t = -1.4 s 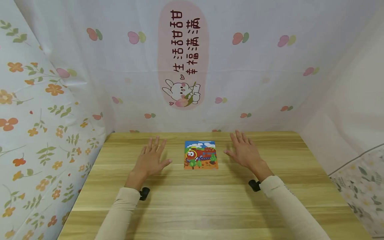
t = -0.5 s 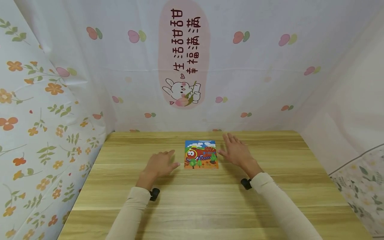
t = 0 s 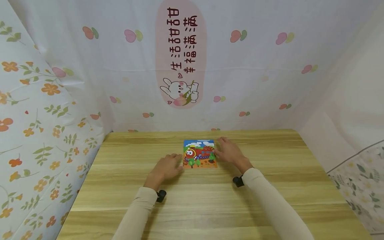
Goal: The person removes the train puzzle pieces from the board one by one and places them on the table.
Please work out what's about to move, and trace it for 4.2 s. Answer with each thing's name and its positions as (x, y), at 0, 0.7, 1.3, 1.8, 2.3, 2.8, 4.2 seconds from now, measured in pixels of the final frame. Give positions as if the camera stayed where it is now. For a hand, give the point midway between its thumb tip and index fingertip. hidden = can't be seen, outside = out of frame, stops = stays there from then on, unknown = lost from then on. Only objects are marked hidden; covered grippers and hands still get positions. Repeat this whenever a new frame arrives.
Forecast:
left hand: (184, 162) (194, 161) (195, 161) stops
right hand: (217, 146) (211, 155) (211, 155) (207, 148) (196, 146) stops

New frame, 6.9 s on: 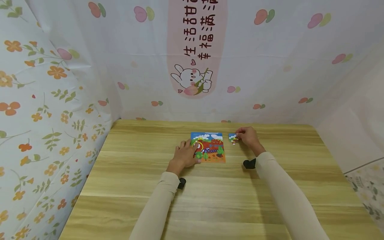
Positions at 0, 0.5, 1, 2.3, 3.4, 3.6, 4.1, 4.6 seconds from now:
right hand: (239, 134) (238, 135) (238, 134) (218, 135) (211, 135) stops

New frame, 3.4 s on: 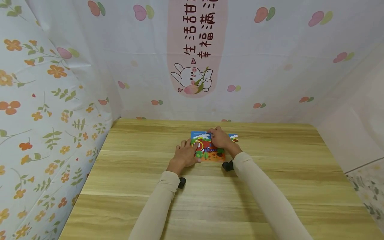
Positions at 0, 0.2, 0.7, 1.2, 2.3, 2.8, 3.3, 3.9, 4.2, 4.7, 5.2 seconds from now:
puzzle edge piece with cloud and green patch: (206, 136) (206, 136) (206, 135) (206, 135) (207, 136) (207, 136) (213, 134) (226, 131) (232, 131) (242, 133) (247, 136)
right hand: (211, 134) (211, 134) (211, 134) (212, 135) (212, 135) (212, 135) (220, 134) (233, 130) (240, 131) (249, 133) (254, 136)

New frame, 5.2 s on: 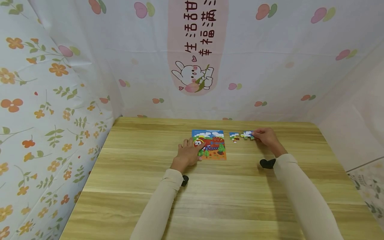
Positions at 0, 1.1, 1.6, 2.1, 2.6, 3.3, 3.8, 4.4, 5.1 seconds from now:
puzzle corner piece with cloud and red patch: (219, 135) (219, 135) (219, 135) (219, 135) (219, 135) (217, 135) (216, 136) (218, 135) (228, 133)
right hand: (255, 134) (254, 136) (251, 132) (232, 132) (221, 137) (220, 136) (219, 134) (222, 131) (233, 130)

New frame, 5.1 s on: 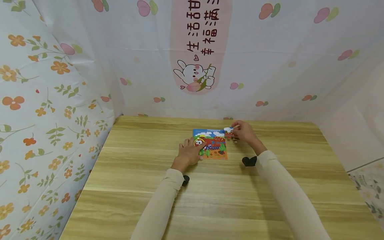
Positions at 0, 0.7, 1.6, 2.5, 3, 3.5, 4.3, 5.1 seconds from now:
puzzle corner piece with cloud and red patch: (229, 133) (239, 133) (251, 136) (260, 136) stops
right hand: (234, 129) (244, 130) (256, 132) (266, 134) (268, 134) (267, 136) (262, 134) (236, 133)

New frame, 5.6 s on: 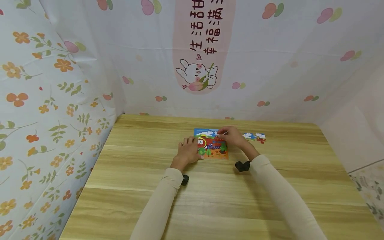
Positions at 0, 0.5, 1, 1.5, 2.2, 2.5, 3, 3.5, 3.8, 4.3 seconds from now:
puzzle piece with train face: (200, 142) (200, 142) (200, 142) (200, 142) (200, 142) (200, 141) (201, 140) (203, 136) (203, 135) (209, 134)
right hand: (220, 135) (211, 136) (205, 140) (205, 139) (204, 139) (206, 139) (206, 139) (209, 136) (209, 134) (215, 132)

